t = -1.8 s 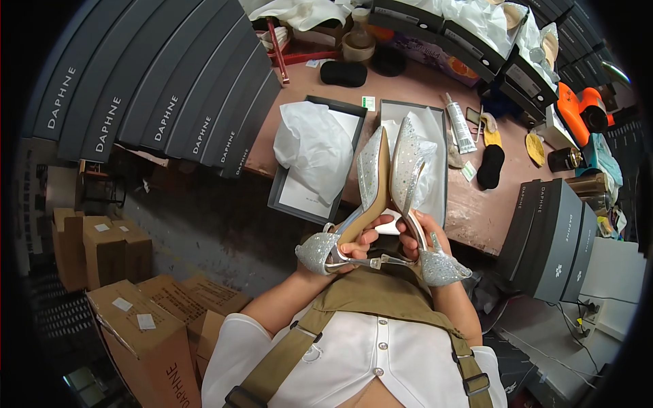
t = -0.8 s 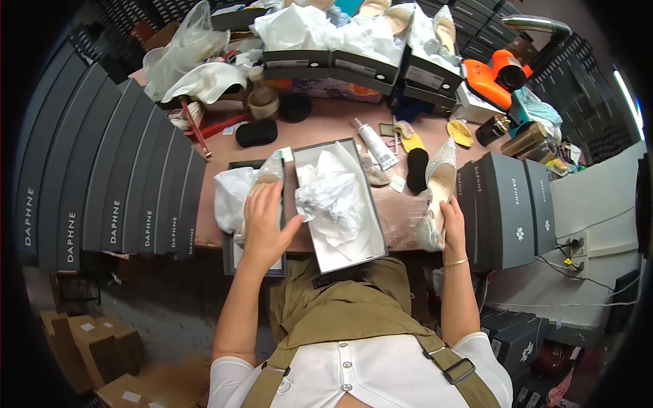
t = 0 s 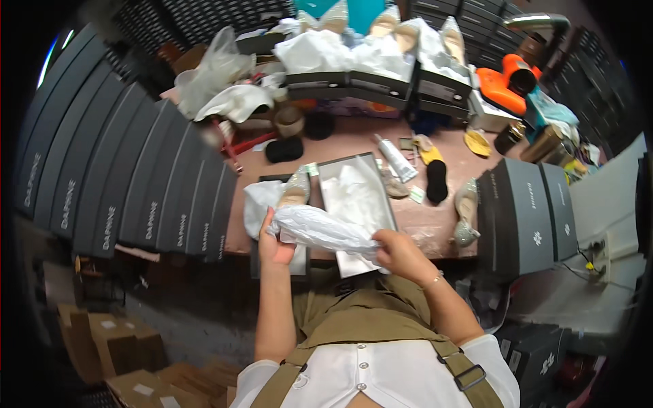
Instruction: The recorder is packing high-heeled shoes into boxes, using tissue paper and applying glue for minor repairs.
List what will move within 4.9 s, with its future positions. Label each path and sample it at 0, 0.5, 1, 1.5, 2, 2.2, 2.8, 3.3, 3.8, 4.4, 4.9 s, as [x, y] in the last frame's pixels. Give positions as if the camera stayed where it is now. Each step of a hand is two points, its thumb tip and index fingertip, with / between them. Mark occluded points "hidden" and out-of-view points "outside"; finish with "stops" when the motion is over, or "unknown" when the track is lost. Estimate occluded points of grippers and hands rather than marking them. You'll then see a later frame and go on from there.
white tissue paper sheet: [322, 230] [331, 253] [252, 253] [283, 237] [305, 253] [315, 256] [350, 236] [327, 249] [349, 244] [342, 264] [333, 260]
white tissue paper sheet: [331, 233] [337, 260] [381, 184] [343, 208] stops
left hand: [268, 207]/[284, 202] [318, 226]/[309, 210] [241, 248]/[241, 240] [273, 233]/[270, 221] [264, 229]/[261, 215] [263, 241]/[254, 221] [268, 231]/[255, 220] [253, 244]/[240, 230] [296, 249]/[300, 245] [317, 258]/[311, 253] [242, 238]/[237, 224]
right hand: [383, 248]/[378, 238] [333, 229]/[336, 226] [379, 161]/[382, 157] [305, 257]/[303, 239] [361, 266]/[358, 256] [394, 269]/[392, 262] [466, 244]/[471, 228] [379, 233]/[387, 235] [418, 234]/[414, 225] [347, 252]/[344, 233] [371, 247]/[378, 245]

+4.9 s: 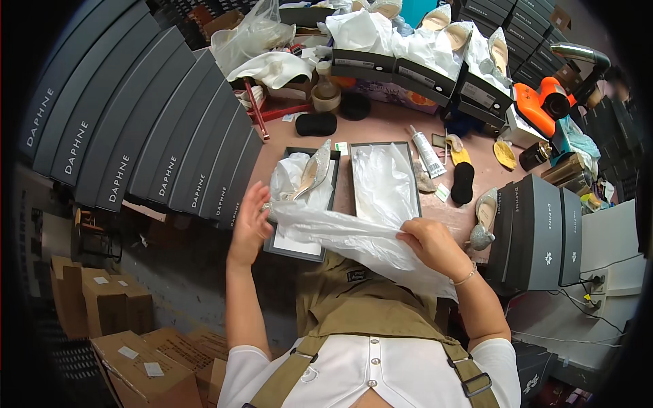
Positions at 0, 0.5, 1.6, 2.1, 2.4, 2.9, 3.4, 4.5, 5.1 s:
silver rhinestone high-heeled shoe: [309, 178] [309, 178] [309, 178] [317, 187] [323, 193] [340, 291] [368, 299] [373, 290] [370, 282]
white tissue paper sheet: [359, 243] [352, 242] [341, 213] [391, 183] [379, 173] [321, 206] [342, 229] [361, 239] [350, 225]
left hand: [268, 205]/[265, 189] [270, 189]/[278, 178] [317, 187]/[319, 181] [309, 203]/[301, 195] [321, 199]/[322, 194] [339, 257]/[362, 265] [354, 258]/[371, 247] [372, 276]/[380, 260] [368, 269]/[378, 252]
right hand: [401, 237]/[407, 236] [404, 244]/[412, 242] [380, 235]/[385, 205] [419, 204]/[420, 198] [409, 201]/[402, 182] [364, 252]/[352, 227] [388, 278]/[383, 254] [427, 257]/[424, 250] [431, 243]/[426, 231]

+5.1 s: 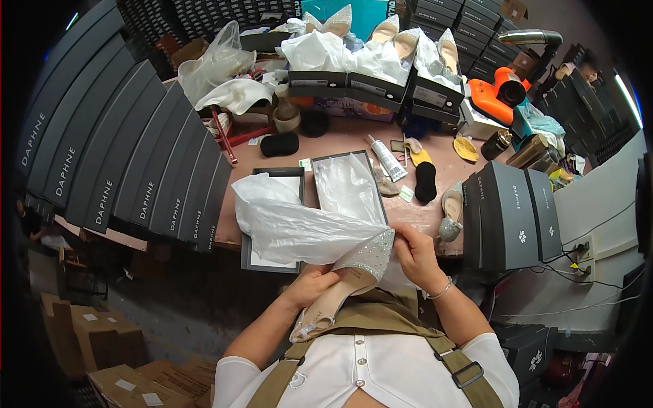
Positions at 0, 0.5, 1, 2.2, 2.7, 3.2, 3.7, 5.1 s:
silver rhinestone high-heeled shoe: [344, 284] [324, 273] [333, 278] [337, 265] [345, 271] [343, 272] [344, 265] [265, 197]
white tissue paper sheet: [318, 233] [330, 255] [358, 243] [343, 239] [340, 242] [337, 229] [333, 225] [275, 170]
white tissue paper sheet: [350, 192] [350, 192] [350, 192] [350, 192] [350, 192] [350, 192] [350, 192] [371, 230]
left hand: [341, 273]/[350, 256] [330, 246]/[331, 223] [335, 260]/[333, 230] [324, 249]/[310, 225] [334, 251]/[319, 221] [330, 251]/[319, 218] [329, 246]/[320, 222] [324, 235]/[320, 227]
right hand: [397, 239]/[390, 228] [364, 258]/[349, 248] [359, 277]/[355, 266] [326, 234]/[330, 230] [350, 278]/[344, 253] [345, 254]/[347, 229] [355, 248]/[347, 216] [427, 220]/[430, 206]

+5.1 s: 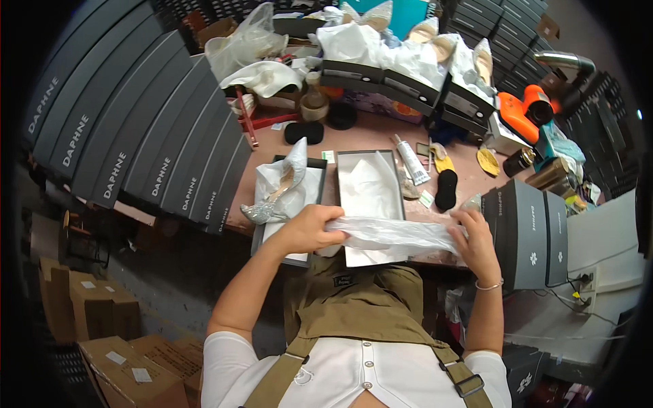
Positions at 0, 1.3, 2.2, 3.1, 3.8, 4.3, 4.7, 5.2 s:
silver rhinestone high-heeled shoe: [283, 187] [283, 187] [283, 187] [283, 187] [377, 255] [337, 311] [354, 309] [365, 310]
white tissue paper sheet: [393, 235] [362, 240] [337, 239] [474, 225] [477, 211] [351, 245] [352, 245] [373, 233]
left hand: [342, 233]/[339, 225] [278, 226]/[283, 220] [265, 239]/[280, 217] [373, 200]/[378, 185] [385, 244]/[397, 252] [359, 270]/[365, 265] [354, 269]/[355, 255] [358, 259]/[367, 250]
right hand: [447, 231]/[452, 217] [435, 235]/[436, 228] [364, 246]/[362, 230] [473, 261]/[470, 252] [452, 230]/[451, 218] [367, 281]/[357, 250] [391, 270]/[384, 254] [397, 268]/[397, 266]

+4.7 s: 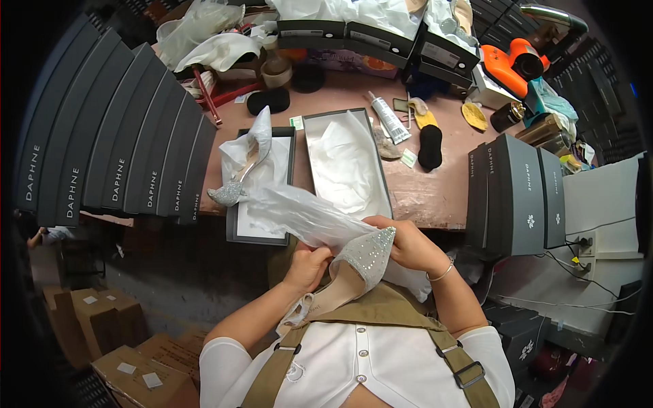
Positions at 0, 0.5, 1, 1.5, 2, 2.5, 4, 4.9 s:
silver rhinestone high-heeled shoe: [342, 283] [354, 283] [352, 281] [354, 285] [347, 286] [347, 280] [354, 275] [358, 277]
white tissue paper sheet: [321, 222] [340, 208] [376, 173] [371, 183] [404, 193] [393, 226] [344, 214] [335, 211]
left hand: [334, 242]/[334, 226] [337, 232]/[347, 220] [352, 244]/[350, 217] [337, 228]/[347, 222] [355, 251]/[356, 246] [330, 235]/[331, 232] [343, 234]/[349, 215] [346, 237]/[345, 224]
right hand: [375, 241]/[364, 224] [379, 239]/[380, 237] [410, 215]/[405, 198] [364, 225]/[350, 206] [355, 245]/[355, 237] [426, 218]/[430, 202] [372, 219]/[380, 231] [339, 191]/[330, 185]

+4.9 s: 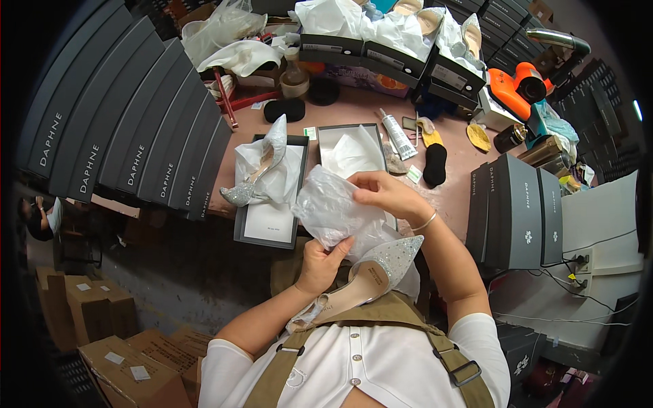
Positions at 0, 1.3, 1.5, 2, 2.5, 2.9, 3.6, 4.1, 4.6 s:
silver rhinestone high-heeled shoe: [359, 285] [339, 267] [336, 271] [337, 267] [331, 271] [333, 276] [350, 251] [341, 252] [338, 243]
white tissue paper sheet: [345, 216] [358, 252] [365, 258] [363, 247] [370, 253] [376, 256] [355, 206] [345, 218] [333, 196]
left hand: [353, 242]/[352, 230] [343, 251]/[345, 229] [342, 253]/[343, 221] [344, 250]/[343, 222] [344, 257]/[346, 227] [344, 266]/[347, 234] [341, 234]/[338, 208] [336, 232]/[331, 199] [331, 219]/[326, 192]
right hand: [351, 196]/[341, 192] [385, 215]/[385, 214] [389, 217]/[388, 212] [371, 265]/[370, 261] [391, 256]/[392, 232] [399, 224]/[402, 229] [343, 231]/[348, 226] [345, 268]/[344, 244] [344, 214]/[347, 188]

